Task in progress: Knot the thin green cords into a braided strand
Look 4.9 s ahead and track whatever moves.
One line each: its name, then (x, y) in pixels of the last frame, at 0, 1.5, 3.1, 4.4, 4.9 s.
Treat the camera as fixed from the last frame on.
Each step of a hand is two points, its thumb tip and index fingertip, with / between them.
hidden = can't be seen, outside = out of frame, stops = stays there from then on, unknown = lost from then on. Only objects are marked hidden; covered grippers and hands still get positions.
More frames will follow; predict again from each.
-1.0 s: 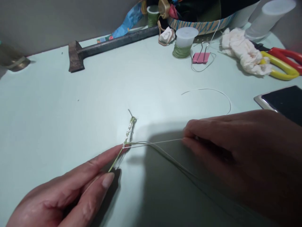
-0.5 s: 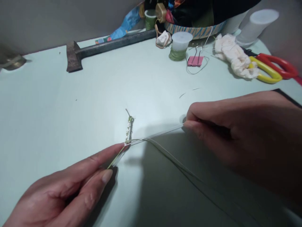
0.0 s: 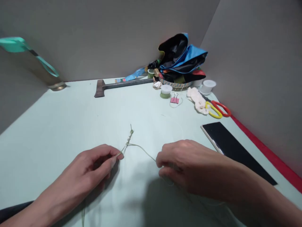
left hand: (121, 155)/(120, 162) (133, 142)/(124, 153) (131, 138)/(129, 139) unknown
right hand: (164, 167)/(173, 177) (144, 158)/(135, 161) (168, 194)/(166, 204) (160, 153)/(152, 162) (152, 153)/(146, 161)

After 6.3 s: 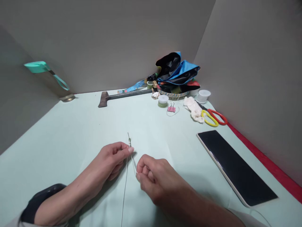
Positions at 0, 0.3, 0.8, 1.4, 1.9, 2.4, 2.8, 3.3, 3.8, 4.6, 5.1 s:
left hand: (138, 148)/(127, 159) (137, 149)/(124, 161) (136, 150)/(124, 162) (136, 152)/(123, 163) (136, 150)/(125, 160) (137, 155)/(123, 163) (137, 156)/(124, 162) (137, 157)/(123, 162) (134, 156)/(122, 165) (137, 161)/(121, 165) (138, 159)/(126, 166)
right hand: (142, 181)/(142, 179) (147, 177)/(146, 181) (153, 159)/(153, 165) (137, 159)/(135, 160) (145, 163)/(144, 170) (145, 165)/(144, 171) (148, 165)/(148, 171) (150, 162)/(148, 163) (152, 188)/(140, 190) (158, 153)/(154, 159) (142, 166)/(138, 176)

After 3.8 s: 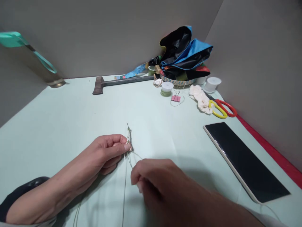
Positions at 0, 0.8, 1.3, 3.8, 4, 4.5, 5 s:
left hand: (134, 150)/(121, 159) (138, 155)/(119, 160) (138, 152)/(125, 160) (127, 167)/(127, 176) (140, 152)/(139, 171) (139, 153)/(136, 173) (139, 156)/(138, 170)
right hand: (154, 184)/(141, 188) (161, 146)/(156, 152) (143, 160)/(138, 171) (142, 160)/(148, 174) (142, 168)/(140, 175) (146, 156)/(142, 163) (146, 146)/(144, 154)

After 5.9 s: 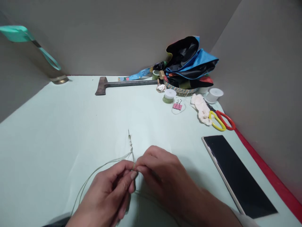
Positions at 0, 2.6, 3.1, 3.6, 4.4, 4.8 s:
right hand: (142, 166)/(137, 180) (139, 179)/(146, 178) (135, 182)/(141, 182) (130, 184)/(140, 179) (145, 186)/(147, 189) (148, 183)/(149, 186)

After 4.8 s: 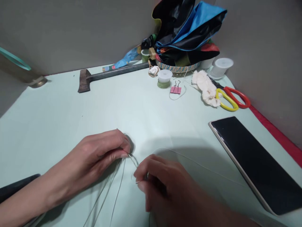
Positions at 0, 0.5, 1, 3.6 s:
green and white braided cord strand: (129, 155) (126, 150) (125, 152) (123, 153)
right hand: (147, 188)/(146, 194) (132, 195)/(139, 201) (136, 204)/(144, 208) (144, 166)/(142, 177)

